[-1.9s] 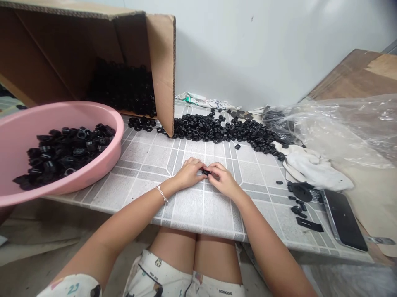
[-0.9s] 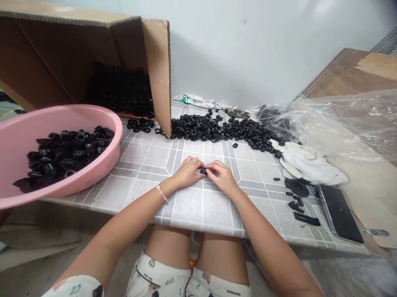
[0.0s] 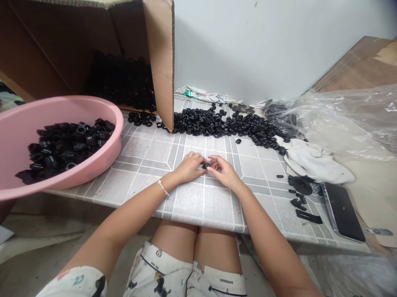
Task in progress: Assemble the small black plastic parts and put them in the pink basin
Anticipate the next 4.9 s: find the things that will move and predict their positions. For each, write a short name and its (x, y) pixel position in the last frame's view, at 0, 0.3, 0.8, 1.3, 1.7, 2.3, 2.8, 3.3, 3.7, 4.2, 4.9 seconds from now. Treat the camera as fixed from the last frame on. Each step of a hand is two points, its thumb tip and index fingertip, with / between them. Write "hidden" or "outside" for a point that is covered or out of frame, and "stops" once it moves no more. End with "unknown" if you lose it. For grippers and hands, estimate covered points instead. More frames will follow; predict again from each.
small black plastic part: (206, 166) (206, 166) (206, 165) (206, 166) (207, 163) (210, 161) (210, 162) (208, 152) hidden hidden hidden
small black plastic part: (238, 141) (238, 141) (238, 141) (238, 141) (238, 141) (238, 141) (238, 141) (238, 141) (238, 141) (237, 140) (196, 154)
left hand: (207, 170)/(207, 166) (206, 171)/(207, 165) (206, 171)/(206, 165) (207, 171)/(206, 165) (207, 168)/(208, 163) (212, 157)/(208, 163) (212, 160)/(206, 163) (205, 154)/(203, 149) (105, 112)/(107, 100) (185, 141)/(187, 140) (196, 156)/(198, 148)
right hand: (209, 168)/(207, 160) (215, 165)/(210, 162) (215, 166)/(211, 166) (216, 168)/(211, 167) (211, 167)/(207, 160) (210, 163)/(209, 160) (212, 160)/(211, 167) (223, 154)/(212, 162) (223, 152)/(211, 157) (236, 142)/(235, 139) (200, 156)/(200, 156)

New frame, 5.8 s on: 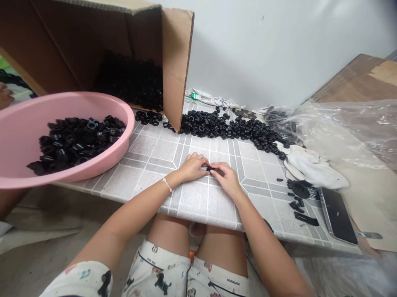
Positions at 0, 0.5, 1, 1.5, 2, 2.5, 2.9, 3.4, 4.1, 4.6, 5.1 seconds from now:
small black plastic part: (209, 168) (209, 168) (211, 168) (212, 169) (216, 160) (218, 166) (206, 140) hidden hidden hidden hidden
small black plastic part: hidden hidden hidden hidden hidden hidden hidden hidden (260, 144) (228, 143) (219, 153)
black plastic ring: hidden hidden hidden hidden hidden hidden hidden hidden (204, 134) (206, 136) (201, 148)
left hand: (209, 173)/(208, 168) (212, 172)/(209, 168) (210, 173)/(209, 168) (210, 173)/(209, 168) (216, 166)/(217, 159) (217, 169)/(219, 167) (203, 142)/(202, 136) (152, 117)/(153, 113) (196, 134)/(199, 134) (198, 143)/(200, 145) (206, 166)/(208, 167)
right hand: (212, 170)/(210, 168) (212, 170)/(209, 164) (220, 171)/(216, 171) (221, 170)/(216, 171) (218, 164)/(219, 163) (222, 161)/(220, 171) (238, 155)/(223, 165) (233, 153)/(223, 157) (257, 148)/(260, 145) (225, 146)/(230, 144) (214, 156)/(215, 151)

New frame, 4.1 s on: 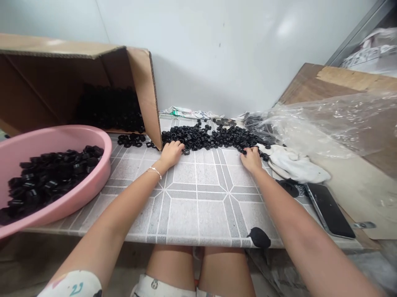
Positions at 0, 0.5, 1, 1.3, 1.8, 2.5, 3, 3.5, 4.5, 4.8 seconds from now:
small black plastic part: (244, 152) (212, 156) (205, 168) (203, 166) (194, 177) (191, 180) (191, 181) (194, 182) (191, 181) (191, 180)
black plastic ring: (186, 152) (188, 153) (180, 168) stops
left hand: (181, 151)/(184, 150) (184, 160)/(187, 161) (193, 183)/(196, 184) (194, 185)/(198, 185) (194, 185)/(193, 177) (193, 187)/(191, 180) (192, 187)/(191, 180) (192, 187)/(190, 182) stops
right hand: (242, 156)/(244, 152) (209, 159)/(214, 157) (200, 172)/(200, 166) (205, 165)/(202, 162) (195, 180)/(193, 175) (196, 185)/(191, 175) (201, 183)/(196, 181) (202, 181)/(199, 183) (201, 183)/(194, 179) (199, 186)/(189, 182)

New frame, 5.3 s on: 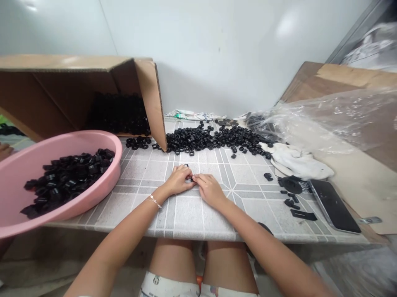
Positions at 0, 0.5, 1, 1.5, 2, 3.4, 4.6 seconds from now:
small black plastic part: (191, 177) (198, 178) (198, 180) (204, 173) (202, 175) (203, 179) hidden
left hand: (193, 181)/(190, 179) (198, 183)/(199, 177) (198, 183)/(197, 182) (204, 178)/(203, 172) (201, 175)/(202, 173) (204, 177)/(205, 177) (205, 181)/(203, 178)
right hand: (198, 183)/(190, 179) (199, 181)/(197, 177) (200, 183)/(197, 180) (204, 177)/(204, 173) (203, 179)/(201, 173) (207, 174)/(207, 183) (204, 175)/(207, 185)

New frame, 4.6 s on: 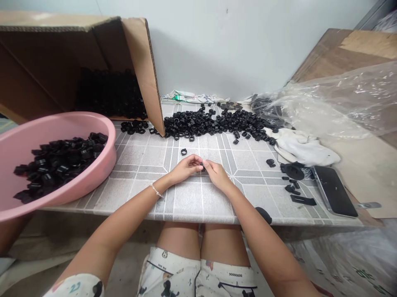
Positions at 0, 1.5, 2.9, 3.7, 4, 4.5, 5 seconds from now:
left hand: (205, 167)/(202, 164) (203, 166)/(200, 162) (203, 168)/(200, 165) (202, 166)/(200, 163) (200, 168)/(199, 166) (196, 163)/(198, 156) (98, 142)/(71, 116)
right hand: (203, 161)/(206, 172) (201, 162)/(201, 166) (202, 162)/(202, 168) (202, 162)/(202, 167) (203, 162)/(203, 170) (209, 157)/(203, 163) (199, 163)/(202, 171)

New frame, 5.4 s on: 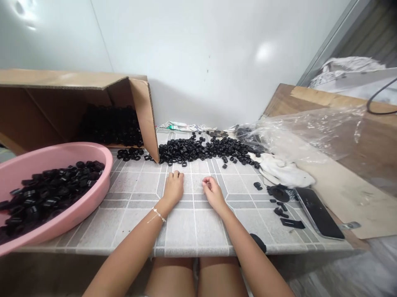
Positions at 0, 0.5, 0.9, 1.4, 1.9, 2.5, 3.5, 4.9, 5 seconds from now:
black plastic ring: (187, 181) (196, 186) (194, 187) (195, 185) (194, 186) (195, 186) stops
small black plastic insert: (225, 166) (223, 164) (197, 182) (196, 184) (197, 185) (196, 184) (195, 186) (198, 182) (197, 183)
left hand: (182, 180)/(184, 177) (196, 192)/(199, 184) (195, 191)/(196, 178) (195, 190)/(197, 179) (196, 190)/(197, 179) (195, 190)/(197, 179) (195, 190)/(198, 179) (199, 182)/(197, 183) (197, 181)/(196, 184)
right hand: (203, 183)/(202, 183) (220, 165)/(218, 166) (197, 185)/(196, 181) (201, 188)/(194, 181) (197, 189)/(194, 184) (198, 187)/(194, 183) (196, 189)/(195, 185) (200, 183)/(197, 180) (199, 184)/(196, 181)

